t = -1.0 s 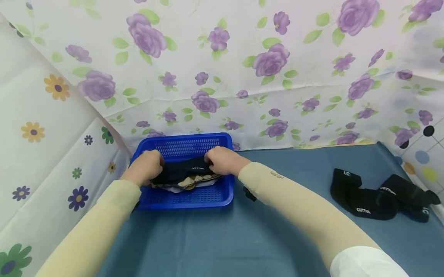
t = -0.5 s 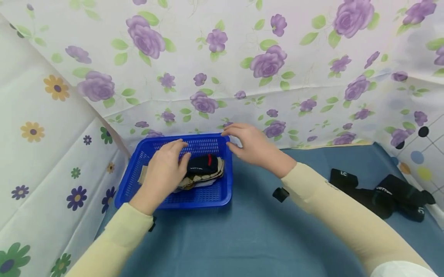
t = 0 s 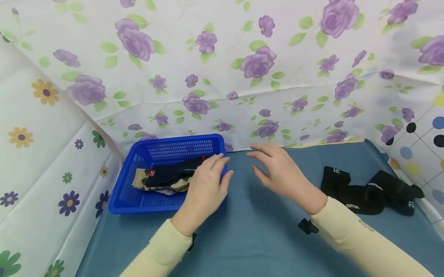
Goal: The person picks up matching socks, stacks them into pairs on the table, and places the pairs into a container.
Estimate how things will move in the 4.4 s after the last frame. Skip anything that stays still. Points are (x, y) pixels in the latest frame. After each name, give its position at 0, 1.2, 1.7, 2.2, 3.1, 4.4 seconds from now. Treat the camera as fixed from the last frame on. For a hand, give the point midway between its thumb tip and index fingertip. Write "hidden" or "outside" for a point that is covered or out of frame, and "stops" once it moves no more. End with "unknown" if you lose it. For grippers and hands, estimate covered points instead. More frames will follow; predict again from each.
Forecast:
black COTTON sock: (349, 195) (359, 196) (330, 189) (279, 196) (280, 194) (272, 184)
left hand: (227, 164) (257, 195) (255, 198) (265, 187) (253, 180) (238, 171)
right hand: (246, 161) (314, 179) (304, 184) (270, 187) (265, 193) (304, 184)

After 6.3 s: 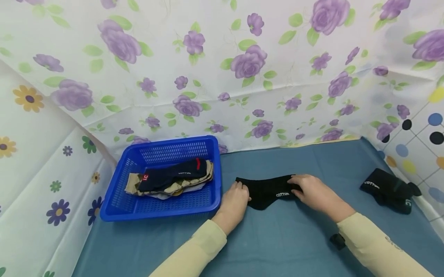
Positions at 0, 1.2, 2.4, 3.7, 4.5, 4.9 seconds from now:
black COTTON sock: (266, 191) (264, 203) stops
black COTTON sock: (390, 190) (390, 190) (371, 183) (276, 180) (250, 182) (252, 180)
left hand: (244, 191) (253, 194) (244, 204) (262, 183) (245, 172) (248, 172)
right hand: (285, 186) (309, 173) (361, 181) (272, 174) (264, 174) (256, 172)

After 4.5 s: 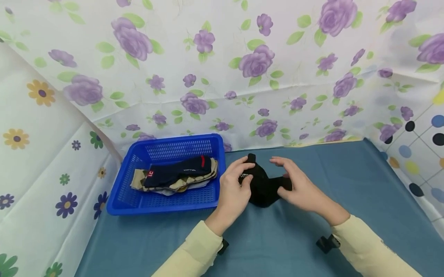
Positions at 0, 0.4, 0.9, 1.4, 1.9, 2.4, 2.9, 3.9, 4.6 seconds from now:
black COTTON sock: (257, 178) (259, 176) (264, 177) (266, 181) (273, 176) (289, 174) (278, 188) (275, 188) (284, 167)
left hand: (250, 169) (254, 169) (260, 169) (264, 171) (249, 169) (262, 169) (271, 177) (267, 177) (257, 179)
right hand: (269, 172) (262, 170) (263, 168) (257, 177) (290, 153) (294, 159) (280, 167) (271, 178) (297, 143)

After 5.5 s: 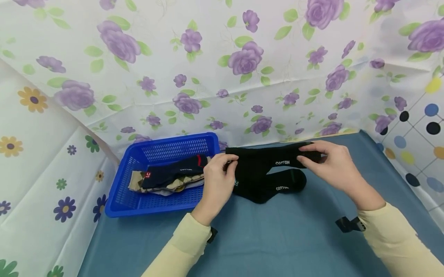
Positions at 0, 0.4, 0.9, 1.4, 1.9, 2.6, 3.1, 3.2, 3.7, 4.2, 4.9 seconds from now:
black COTTON sock: (267, 160) (271, 167) (271, 178) (269, 183) (268, 185) (268, 184) (269, 184) (269, 184) (269, 184) (268, 184) (270, 187)
left hand: (235, 159) (245, 168) (242, 175) (239, 179) (239, 182) (240, 181) (241, 174) (240, 174) (239, 175) (240, 177) (241, 178)
right hand: (295, 154) (294, 161) (291, 172) (287, 178) (285, 181) (286, 176) (287, 173) (287, 175) (288, 178) (288, 181) (290, 185)

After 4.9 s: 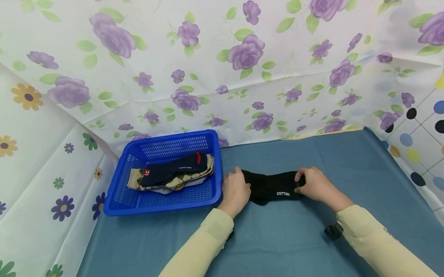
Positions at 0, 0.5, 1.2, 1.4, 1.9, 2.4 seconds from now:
black COTTON sock: (269, 190) (273, 189) (237, 167) (209, 160) (178, 160) (167, 166)
black COTTON sock: (271, 186) (274, 185) (238, 162) (210, 155) (179, 155) (168, 162)
left hand: (242, 176) (244, 174) (202, 154) (174, 145) (146, 144) (138, 154)
right hand: (291, 184) (295, 179) (261, 158) (236, 151) (207, 149) (195, 152)

